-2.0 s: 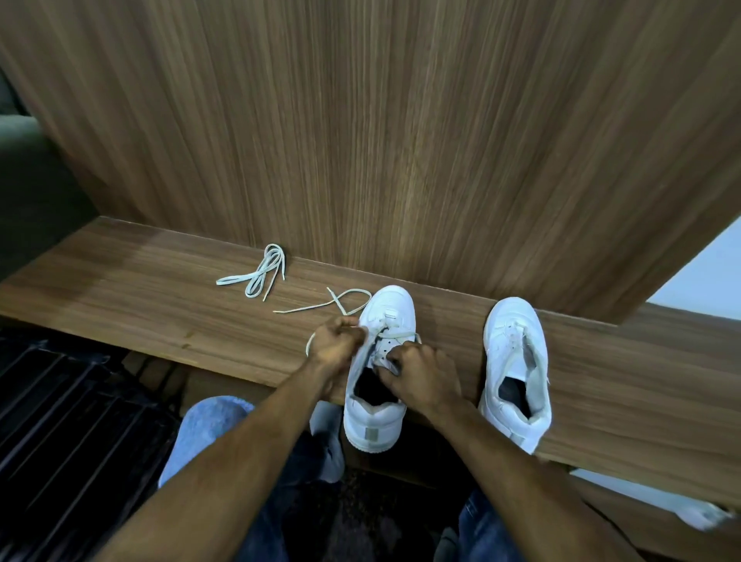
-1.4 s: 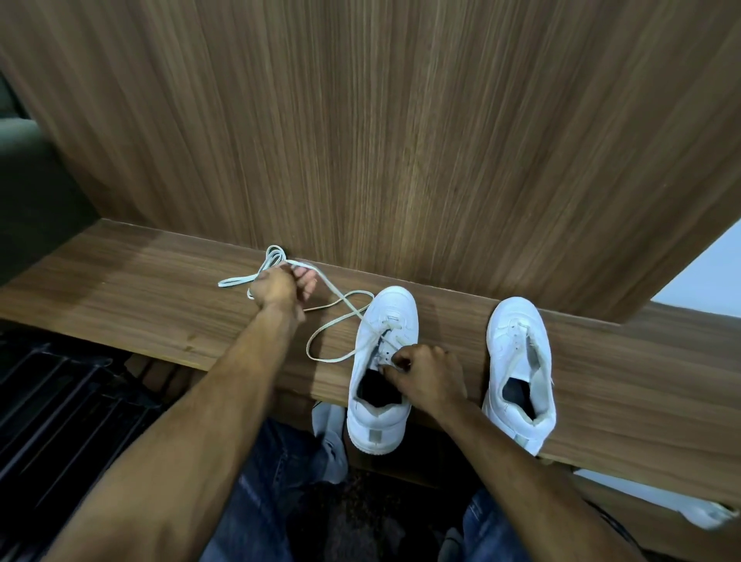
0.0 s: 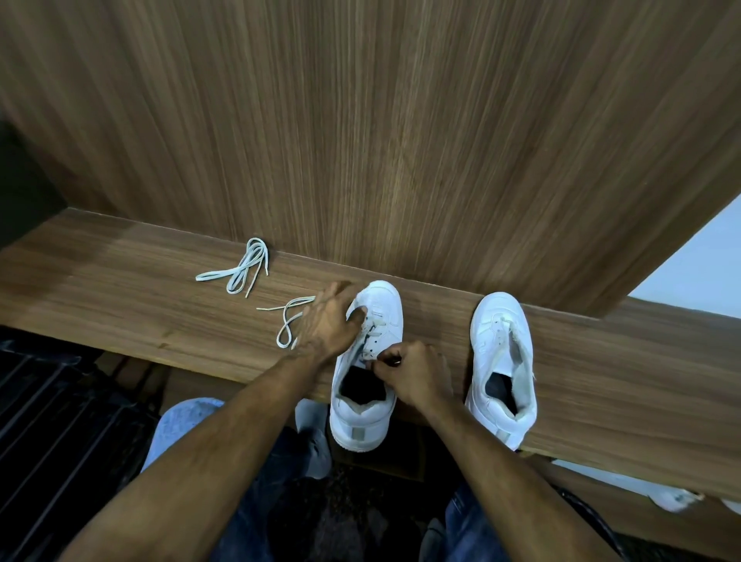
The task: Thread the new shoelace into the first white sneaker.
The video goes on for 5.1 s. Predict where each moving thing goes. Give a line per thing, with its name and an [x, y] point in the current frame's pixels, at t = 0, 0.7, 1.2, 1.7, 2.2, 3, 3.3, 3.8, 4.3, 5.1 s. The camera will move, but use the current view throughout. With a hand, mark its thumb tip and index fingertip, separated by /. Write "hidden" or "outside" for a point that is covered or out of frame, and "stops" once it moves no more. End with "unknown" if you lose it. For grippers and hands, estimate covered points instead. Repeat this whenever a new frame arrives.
white shoelace: [303, 311] [317, 302] [336, 321] [355, 297] [373, 310] [381, 301] [376, 314] [373, 318] [380, 320] [381, 319]
left hand: [364, 310]/[365, 294] [364, 330]/[362, 341] [349, 302]/[356, 306] [390, 254]/[393, 248] [358, 292]/[356, 297] [318, 238]/[314, 244] [357, 246]/[359, 242] [371, 337]/[375, 341] [377, 329]/[379, 328] [382, 328]/[383, 330]
right hand: [370, 359]/[380, 364] [368, 360]/[376, 363] [367, 362]/[377, 364] [387, 267]/[388, 275] [414, 314]/[419, 293] [433, 322]/[427, 322] [364, 362]/[384, 339] [402, 343]/[388, 339] [407, 357]/[387, 349] [400, 337]/[387, 343]

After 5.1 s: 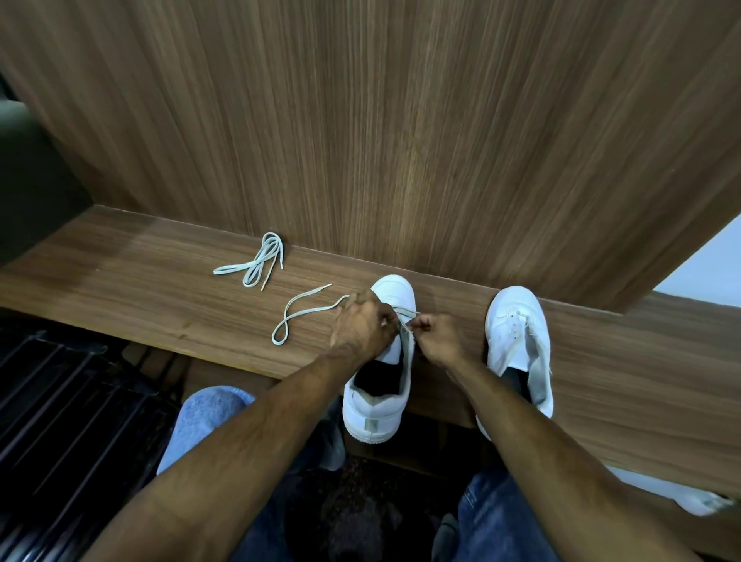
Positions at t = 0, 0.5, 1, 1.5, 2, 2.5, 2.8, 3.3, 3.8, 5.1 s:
white shoelace: [394, 313] [401, 317] [393, 320] [398, 318] [420, 310] [391, 324] [395, 322] [391, 323] [393, 323] [402, 313]
left hand: [395, 322]/[396, 323] [378, 328]/[375, 325] [375, 326]/[371, 325] [376, 328]/[371, 325] [377, 327]/[370, 324] [375, 326]/[369, 324] [378, 327]/[372, 329] [362, 321]/[357, 324] [362, 307]/[363, 305] [360, 278]/[355, 293]
right hand: [412, 330]/[399, 336] [486, 303]/[477, 295] [420, 309]/[413, 312] [425, 328]/[417, 310] [502, 252]/[497, 249] [412, 330]/[407, 332] [446, 333]/[436, 331] [432, 334]/[424, 330] [442, 324]/[431, 316] [472, 312]/[463, 300]

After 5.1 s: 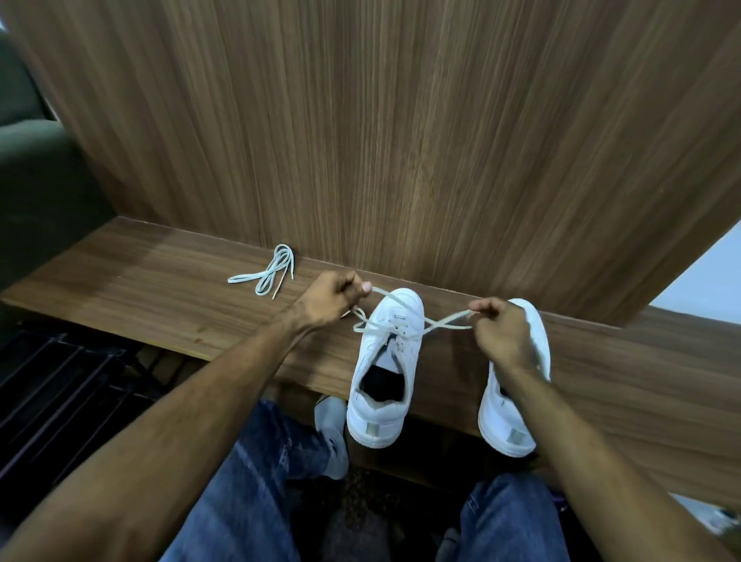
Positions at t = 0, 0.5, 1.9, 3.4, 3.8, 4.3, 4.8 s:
white shoelace: [408, 320] [410, 311] [379, 334] [361, 323] [375, 312] [347, 313] [344, 311]
left hand: [369, 286]/[364, 299] [371, 306]/[365, 317] [367, 338]/[374, 345] [377, 332]/[374, 344] [361, 280]/[364, 282] [384, 327]/[378, 339] [367, 334]/[372, 344]
right hand: [474, 320]/[466, 309] [475, 309]/[470, 311] [395, 334]/[393, 336] [385, 359]/[399, 351] [383, 359]/[398, 350] [391, 359]/[401, 353] [390, 358]/[401, 354]

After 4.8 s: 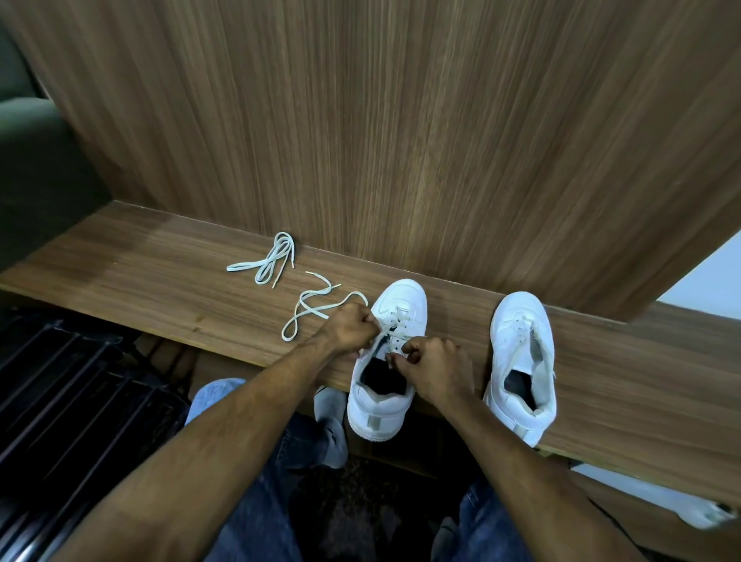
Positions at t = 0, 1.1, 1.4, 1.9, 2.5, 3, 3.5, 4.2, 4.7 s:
white shoelace: [345, 302] [336, 309] [379, 307] [382, 288] [386, 309] [395, 296] [389, 323] [398, 326] [400, 328]
left hand: [368, 326]/[373, 336] [388, 313]/[370, 330] [412, 244]/[402, 264] [358, 262]/[347, 277] [379, 289]/[373, 298] [347, 232]/[343, 235] [391, 294]/[395, 300] [394, 333]/[391, 327] [399, 336]/[400, 332]
right hand: [391, 351]/[402, 347] [392, 353]/[402, 350] [403, 299]/[407, 293] [468, 307]/[460, 305] [443, 300]/[438, 303] [444, 312]/[438, 312] [392, 351]/[402, 338] [424, 351]/[406, 343] [423, 352]/[408, 345]

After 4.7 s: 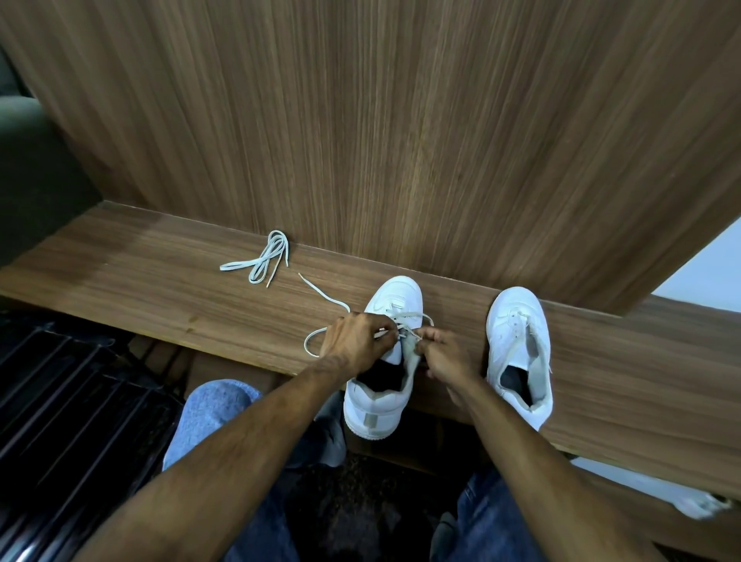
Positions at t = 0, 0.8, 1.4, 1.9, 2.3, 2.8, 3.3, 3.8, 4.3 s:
white shoelace: [396, 324] [400, 317] [397, 322] [404, 325] [404, 324] [416, 324] [402, 324] [397, 327] [391, 330]
left hand: [394, 333]/[396, 329] [387, 337]/[378, 309] [385, 331]/[374, 334] [383, 330]/[374, 333] [382, 329]/[372, 336] [383, 331]/[373, 336] [382, 329]/[373, 333] [370, 336]/[375, 340] [361, 316]/[353, 320]
right hand: [419, 349]/[404, 341] [468, 305]/[456, 296] [415, 338]/[407, 336] [440, 306]/[430, 308] [441, 298]/[435, 302] [473, 290]/[477, 270] [437, 319]/[428, 325] [412, 339]/[403, 336] [428, 341]/[425, 339]

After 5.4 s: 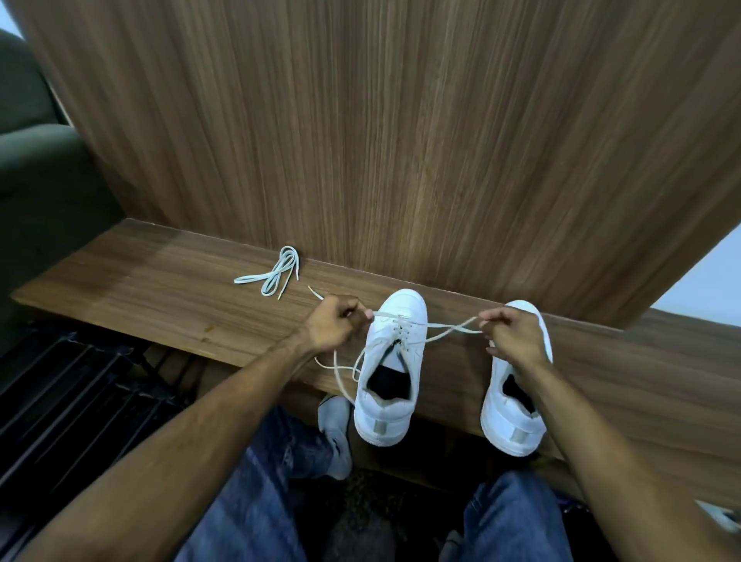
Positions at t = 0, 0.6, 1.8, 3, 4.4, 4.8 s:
white shoelace: [405, 328] [408, 329] [386, 340] [372, 326] [359, 317] [359, 325]
left hand: [370, 311]/[369, 323] [375, 322]/[373, 334] [375, 346]/[377, 350] [341, 277]/[351, 278] [334, 284]/[339, 290] [372, 314]/[369, 321]
right hand: [483, 325]/[477, 319] [490, 325]/[479, 325] [399, 342]/[397, 346] [397, 362]/[412, 353] [403, 361]/[419, 374] [405, 362]/[418, 371]

